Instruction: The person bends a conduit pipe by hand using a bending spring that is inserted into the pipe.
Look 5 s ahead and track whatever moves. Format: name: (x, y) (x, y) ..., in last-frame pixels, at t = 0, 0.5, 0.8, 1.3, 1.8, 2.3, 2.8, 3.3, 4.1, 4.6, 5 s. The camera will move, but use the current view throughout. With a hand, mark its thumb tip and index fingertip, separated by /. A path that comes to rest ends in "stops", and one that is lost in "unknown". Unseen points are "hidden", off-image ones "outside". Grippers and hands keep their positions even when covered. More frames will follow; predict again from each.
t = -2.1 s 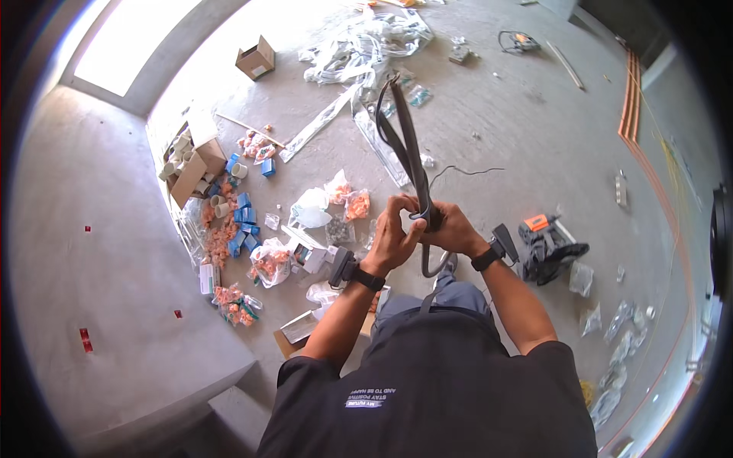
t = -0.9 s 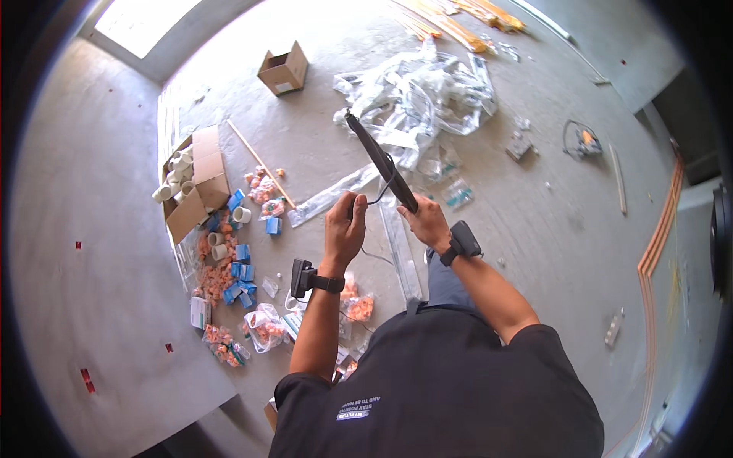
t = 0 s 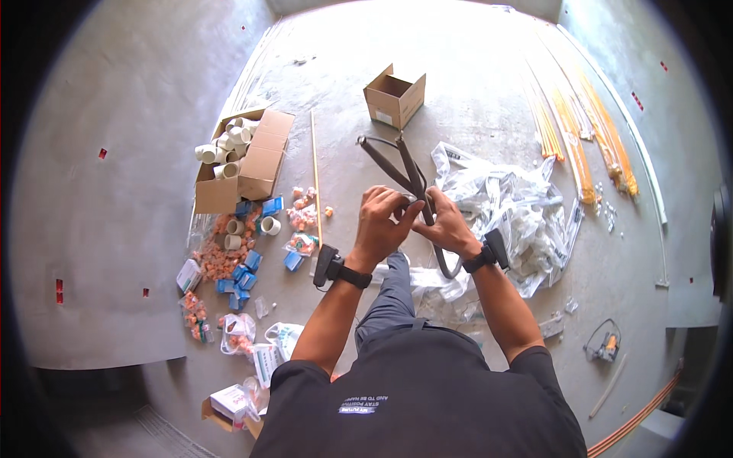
dark bending spring with pull wire: (448, 275) (367, 126) (330, 88) (294, 40) (287, 26) (271, 19) (252, 22) (233, 31) (215, 52) (201, 43) (200, 42)
left hand: (421, 203)/(408, 207) (354, 81)/(347, 87) (312, 60)/(311, 59) (281, 39)/(277, 40) (274, 26)/(263, 29) (267, 25)/(259, 28) (248, 29)/(242, 34) (224, 41)/(226, 46) (231, 75)/(237, 81) (212, 56)/(213, 61) (204, 40)/(198, 45)
right hand: (411, 219)/(424, 200) (349, 102)/(366, 95) (314, 78)/(325, 77) (285, 40)/(288, 41) (276, 22)/(276, 26) (257, 18)/(256, 18) (239, 19)/(239, 20) (225, 17)/(223, 21) (201, 36)/(200, 37) (198, 43)/(201, 45) (197, 42)/(199, 44)

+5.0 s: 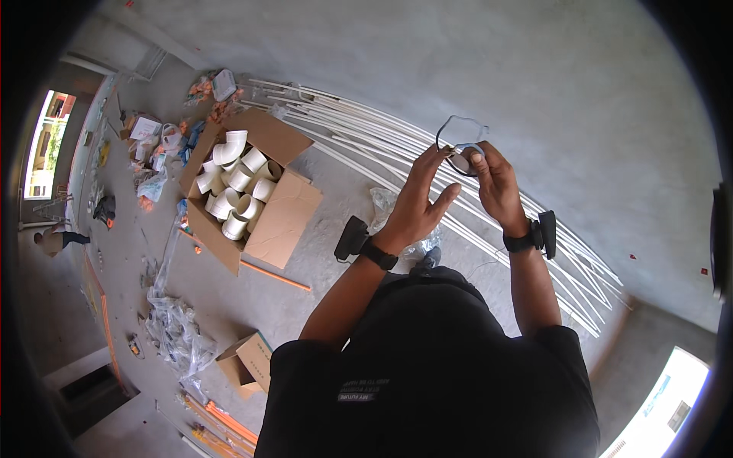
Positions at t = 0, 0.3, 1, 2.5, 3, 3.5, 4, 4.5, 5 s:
dark bending spring with pull wire: (467, 164) (441, 181) (351, 165) (350, 162) (373, 168) (381, 165) (364, 155) (348, 146) (385, 166)
left hand: (458, 186)/(446, 152) (446, 184)/(443, 159) (352, 170)/(346, 170) (338, 154)/(335, 140) (354, 153)/(343, 128) (384, 156)/(376, 140) (368, 142)/(347, 125) (356, 137)/(336, 120) (374, 132)/(363, 118)
right hand: (474, 151)/(463, 154) (449, 166)/(440, 165) (370, 176)/(364, 181) (394, 173)/(390, 158) (364, 182)/(400, 101) (363, 192)/(378, 136) (345, 202)/(345, 165) (329, 160)/(325, 141) (389, 173)/(377, 172)

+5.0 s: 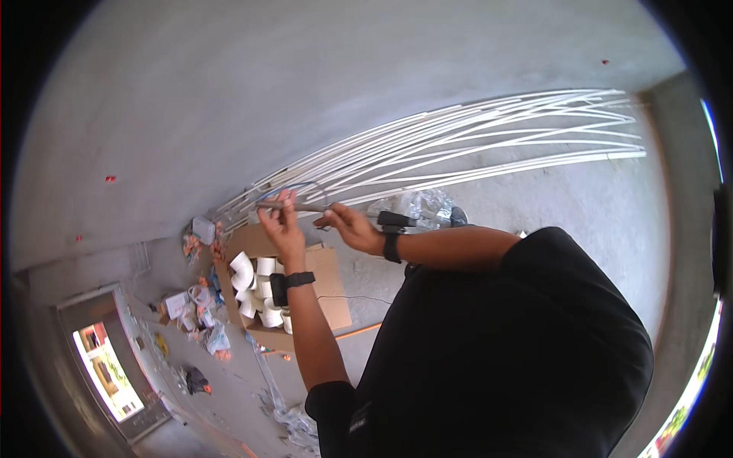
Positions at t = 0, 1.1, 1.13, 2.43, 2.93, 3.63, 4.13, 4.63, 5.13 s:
dark bending spring with pull wire: (318, 210) (316, 205) (315, 206) (364, 272) (350, 260) (371, 261) (374, 239) (390, 228) (398, 236)
left hand: (285, 198)/(273, 195) (273, 206)/(265, 197) (276, 206)/(268, 195) (312, 235)/(331, 236) (348, 283)/(351, 291) (329, 295)/(322, 313) (346, 281)/(336, 296) (336, 249)/(340, 262) (255, 270)/(290, 254)
right hand: (325, 211)/(320, 217) (328, 191)/(326, 195) (330, 190)/(325, 192) (383, 142)/(378, 137) (482, 213)/(470, 200) (516, 229)/(493, 209) (535, 224)/(507, 202) (515, 171)/(500, 146) (416, 210)/(424, 216)

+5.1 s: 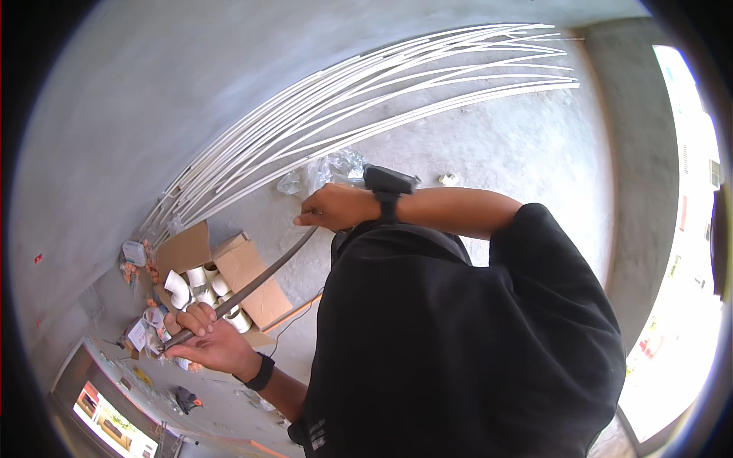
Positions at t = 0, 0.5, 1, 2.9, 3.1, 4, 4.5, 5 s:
dark bending spring with pull wire: (281, 262) (280, 240) (297, 181) (435, 150) (422, 187) (383, 219) (383, 218) (375, 201)
left hand: (164, 350)/(184, 324) (175, 355)/(194, 354) (204, 292)/(215, 277) (250, 253)/(252, 255) (234, 232)/(236, 233) (274, 237)/(277, 241) (284, 231)/(285, 236) (293, 228)/(294, 232)
right hand: (298, 220)/(313, 217) (301, 187)/(295, 201) (337, 114)/(331, 119) (427, 153)/(435, 150) (414, 189)/(423, 185) (379, 225)/(386, 224) (380, 220)/(384, 212) (371, 199)/(375, 192)

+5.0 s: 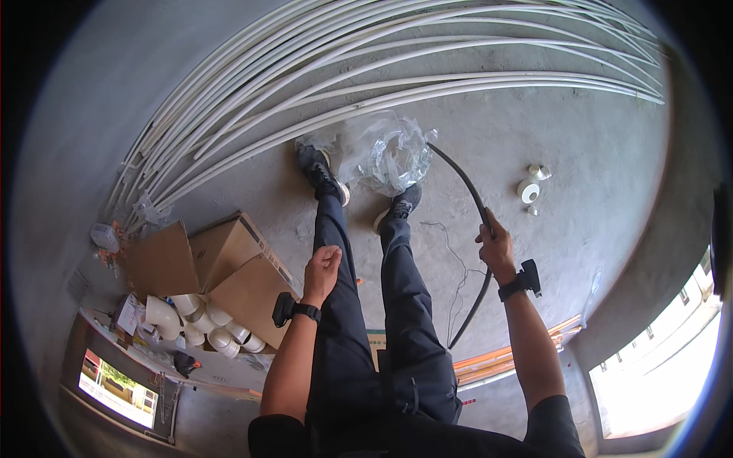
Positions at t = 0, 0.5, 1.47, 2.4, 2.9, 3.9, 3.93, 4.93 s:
dark bending spring with pull wire: (489, 227) (485, 198) (465, 200) (399, 237) (382, 239) (348, 221) (346, 218) (337, 170)
left hand: (341, 246)/(337, 246) (331, 236)/(330, 236) (331, 202)/(327, 203) (352, 185)/(370, 188) (352, 202)/(367, 204) (316, 193)/(330, 200) (314, 191)/(328, 198) (262, 182)/(272, 185)
right hand: (484, 225)/(488, 207) (478, 197)/(480, 179) (457, 197)/(460, 180) (418, 263)/(419, 247) (409, 272)/(414, 263) (403, 120)/(403, 125) (403, 117)/(401, 122) (568, 234)/(581, 223)

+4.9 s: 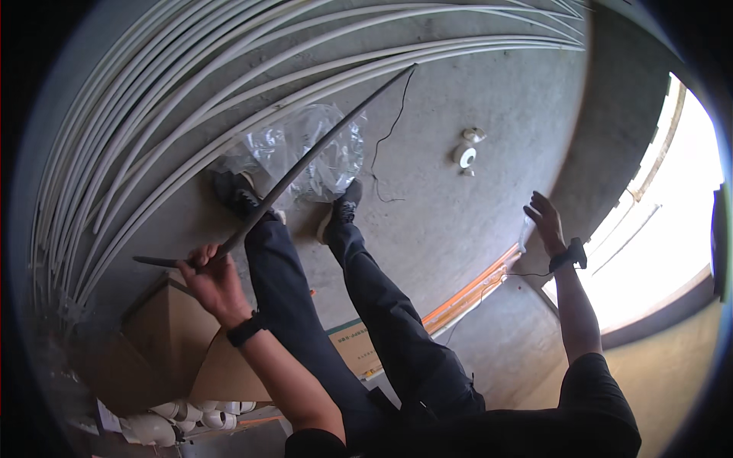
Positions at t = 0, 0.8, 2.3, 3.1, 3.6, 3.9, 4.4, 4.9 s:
dark bending spring with pull wire: (263, 207) (219, 255) (223, 224) (220, 245) (214, 261) (212, 258) (216, 270) (249, 346)
shorter white conduit pipe: (304, 33) (304, 33) (338, 41) stops
long white conduit pipe: hidden (209, 85) (209, 85) (195, 65) (198, 79) (197, 67) (199, 148) (305, 315)
left hand: (177, 257)/(193, 260) (204, 251)/(213, 251) (194, 246)/(199, 253) (202, 248)/(212, 250) (206, 246)/(213, 244) (203, 236)/(212, 233) (201, 255)/(220, 251) (207, 349)/(236, 362)
right hand: (526, 204)/(534, 189) (195, 110)/(191, 89) (214, 121)/(215, 117) (190, 82)/(180, 71) (196, 88)/(196, 76) (189, 82)/(195, 65) (202, 164)/(215, 132) (214, 327)/(226, 255)

